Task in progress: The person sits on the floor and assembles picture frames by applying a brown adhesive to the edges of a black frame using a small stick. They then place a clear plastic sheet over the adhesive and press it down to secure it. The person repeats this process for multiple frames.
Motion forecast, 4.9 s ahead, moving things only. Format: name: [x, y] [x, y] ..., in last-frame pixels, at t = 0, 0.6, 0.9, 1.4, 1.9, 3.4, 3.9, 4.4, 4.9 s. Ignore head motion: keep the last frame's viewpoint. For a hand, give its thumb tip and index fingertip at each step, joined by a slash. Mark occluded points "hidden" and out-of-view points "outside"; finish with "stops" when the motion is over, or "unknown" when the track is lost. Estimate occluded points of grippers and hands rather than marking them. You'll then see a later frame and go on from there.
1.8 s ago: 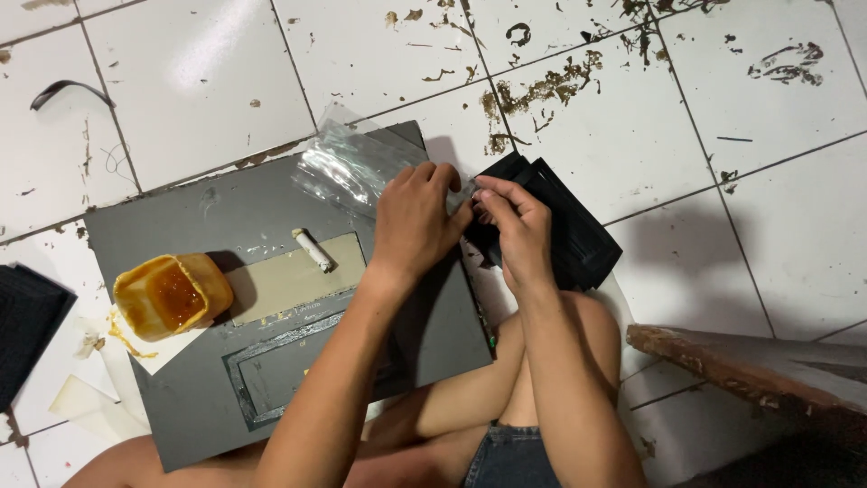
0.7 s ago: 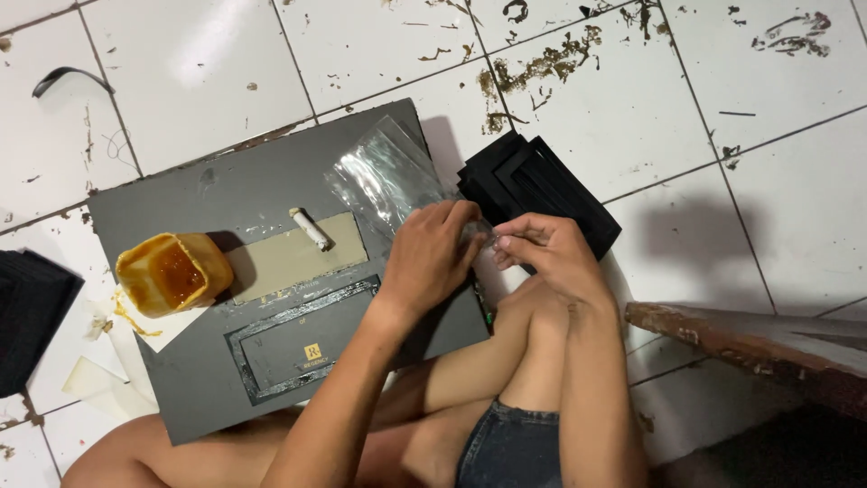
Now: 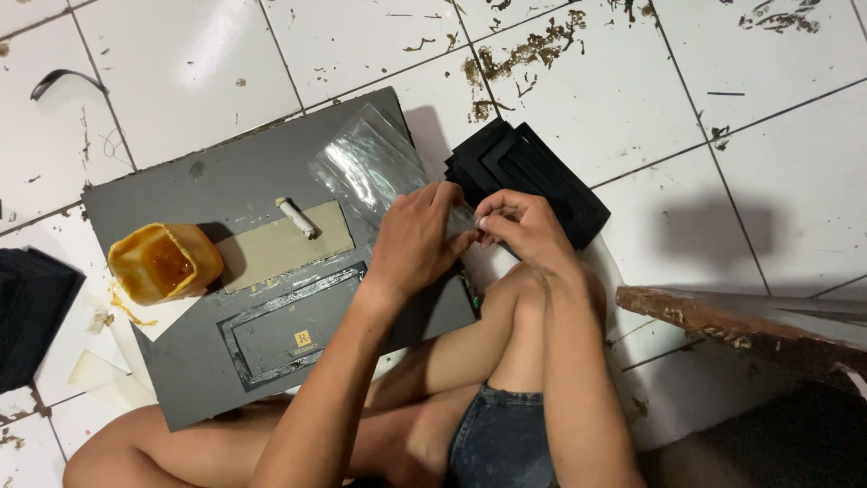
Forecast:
clear plastic sheet: hidden hidden [374, 191] [157, 283] [321, 473] [341, 336] [341, 336] [333, 333] [322, 327]
stack of clear plastic sheets: [389, 179] [384, 177] [395, 182] [417, 175] [448, 161] stops
left hand: [472, 238]/[456, 202] [469, 226]/[449, 228] [405, 205]/[403, 216] [88, 369]/[94, 371] outside [252, 359]/[258, 332] [253, 356]/[257, 328] stops
right hand: [484, 223]/[478, 217] [476, 217]/[478, 215] [478, 213]/[479, 213] [497, 202]/[502, 193] [367, 462]/[295, 394] [399, 295]/[387, 285] [397, 297]/[386, 288] [392, 301]/[379, 291] [382, 303]/[370, 293]

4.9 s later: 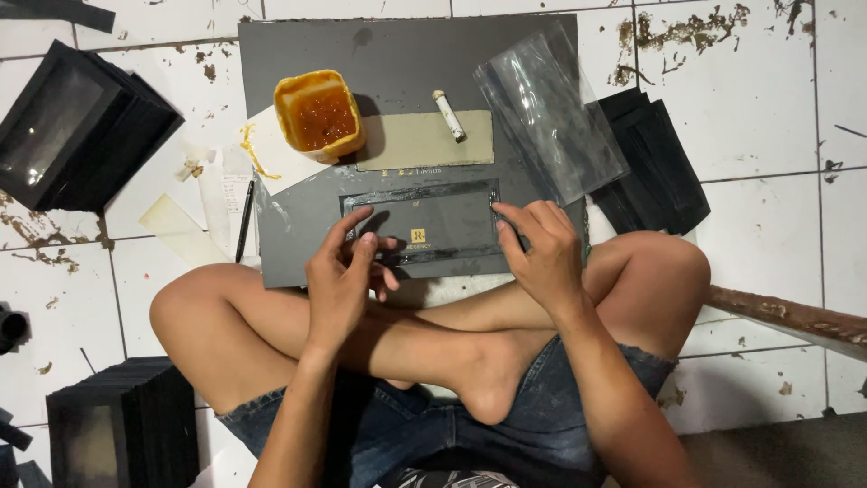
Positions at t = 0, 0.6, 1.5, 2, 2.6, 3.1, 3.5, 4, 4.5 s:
left hand: [366, 238]/[368, 210] [362, 239]/[367, 211] [357, 232]/[365, 204] [358, 230]/[365, 204] [358, 229]/[362, 204] [344, 234]/[345, 203] [320, 235]/[325, 207] [337, 221]/[345, 209] [331, 209]/[327, 207]
right hand: [500, 222]/[494, 209] [511, 223]/[500, 208] [508, 225]/[501, 208] [508, 225]/[501, 208] [507, 224]/[499, 209] [502, 222]/[500, 208] [501, 224]/[500, 208] [498, 224]/[500, 213] [352, 255]/[340, 254]

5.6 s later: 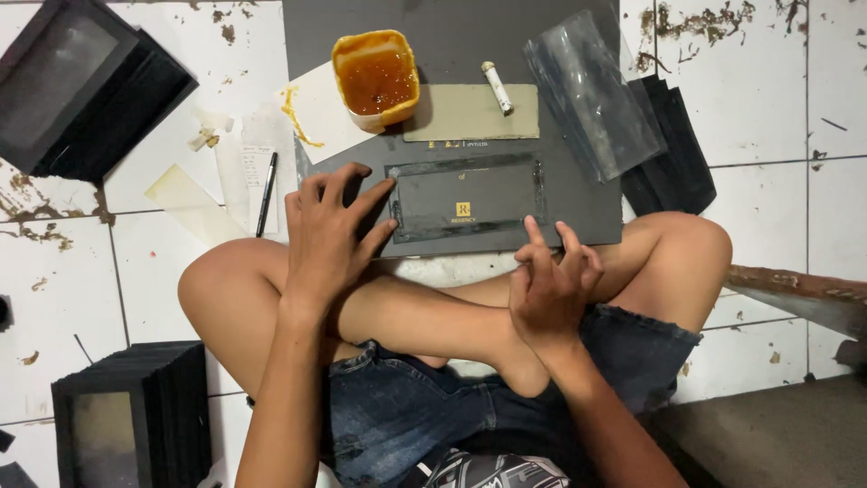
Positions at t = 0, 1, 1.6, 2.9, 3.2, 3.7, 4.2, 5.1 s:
left hand: [394, 223]/[392, 184] [394, 206]/[394, 177] [398, 208]/[409, 193] [488, 190]/[519, 158] [387, 222]/[371, 186] [402, 211]/[403, 197] [384, 281]/[406, 256] [439, 230]/[430, 185]
right hand: [528, 262]/[519, 261] [480, 199]/[480, 203] [580, 204]/[577, 192] [568, 269]/[552, 255] [541, 248]/[554, 218] [547, 226]/[555, 194] [578, 209]/[567, 195] [518, 197]/[515, 174]

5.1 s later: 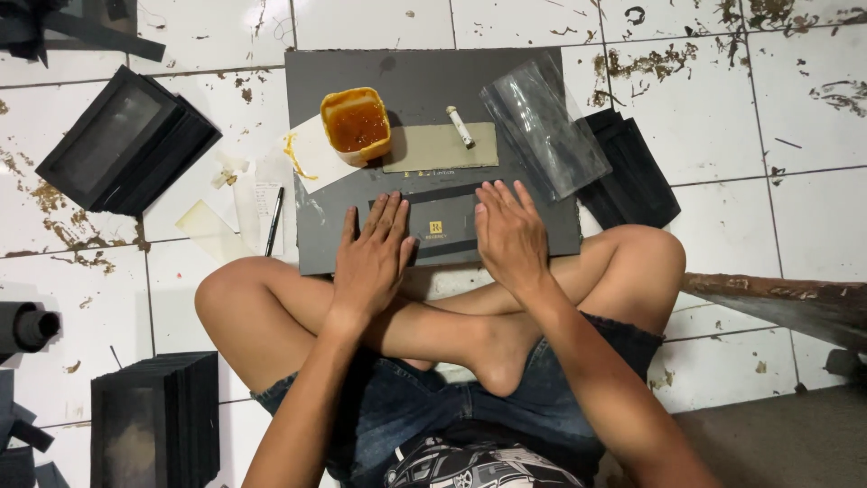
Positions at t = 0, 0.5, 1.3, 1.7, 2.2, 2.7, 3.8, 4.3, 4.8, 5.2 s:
black rectangular frame: [440, 220] [440, 220] [440, 220] [440, 220] [440, 220] [440, 220] [321, 314] [135, 461] [151, 451] [161, 442]
clear plastic sheet: [440, 220] [440, 220] [440, 220] [440, 220] [440, 220] [440, 220] [321, 314] [135, 461] [151, 451] [161, 442]
left hand: [413, 237]/[405, 200] [378, 235]/[375, 200] [388, 243]/[374, 194] [425, 213]/[431, 179] [480, 204]/[494, 188] [381, 247]/[375, 215] [233, 364]/[220, 353] outside outside outside
right hand: [480, 206]/[479, 189] [407, 229]/[396, 215] [472, 265]/[468, 232] [513, 248]/[506, 214] [506, 252]/[496, 230] [529, 273]/[527, 241] [398, 282]/[398, 264] [155, 389]/[137, 385] [160, 385]/[143, 382] [154, 394]/[128, 384]

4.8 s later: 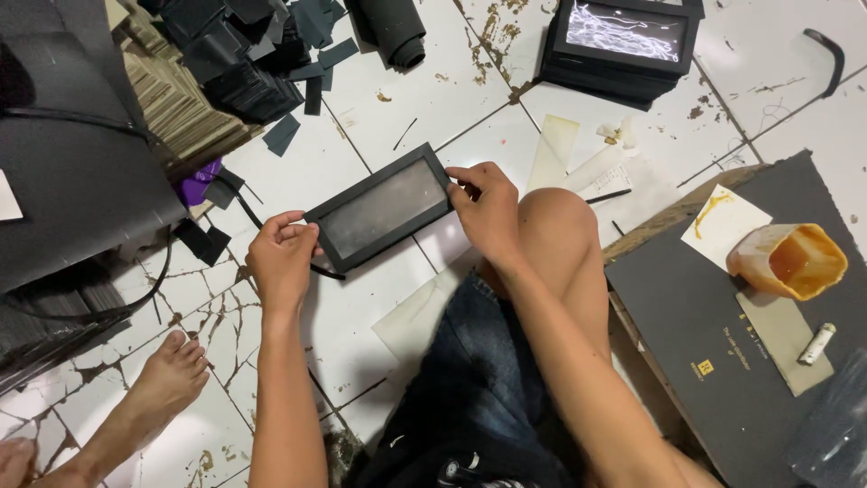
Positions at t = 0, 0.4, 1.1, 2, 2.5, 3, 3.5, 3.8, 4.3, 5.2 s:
left hand: [312, 232]/[304, 219] [296, 214]/[295, 206] outside [737, 416]/[744, 407] [698, 387]/[687, 378] [699, 378]/[691, 369] [680, 369]/[674, 358] [673, 362]/[667, 352] [677, 369]/[673, 360] outside
right hand: [451, 190]/[448, 174] [481, 209]/[484, 182] [564, 412]/[559, 387] outside outside outside outside outside outside outside

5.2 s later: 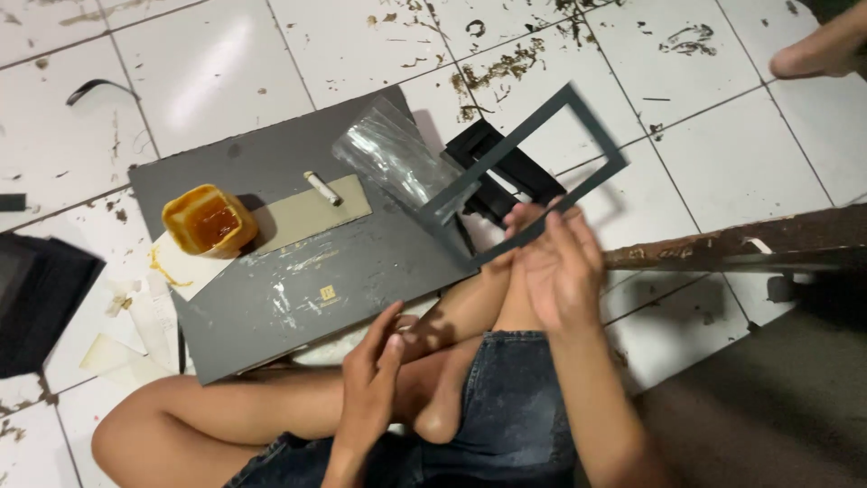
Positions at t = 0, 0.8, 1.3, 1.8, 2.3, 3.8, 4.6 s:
black rectangular frame: [522, 176] [331, 279] [335, 275] stops
small white glue stick: [322, 188] [322, 188] [322, 188] [324, 171] [186, 207] [390, 188] [360, 219]
left hand: [398, 342]/[402, 307] [267, 322]/[243, 298] [270, 310]/[263, 276] [211, 299]/[181, 270] [220, 291]/[217, 280] [233, 290]/[230, 280] [270, 306]/[249, 275]
right hand: [553, 216]/[551, 206] [427, 289]/[428, 268] [400, 267]/[393, 255] [330, 181]/[333, 172] [201, 210]/[188, 200] [406, 162]/[394, 177] [367, 212]/[366, 212]

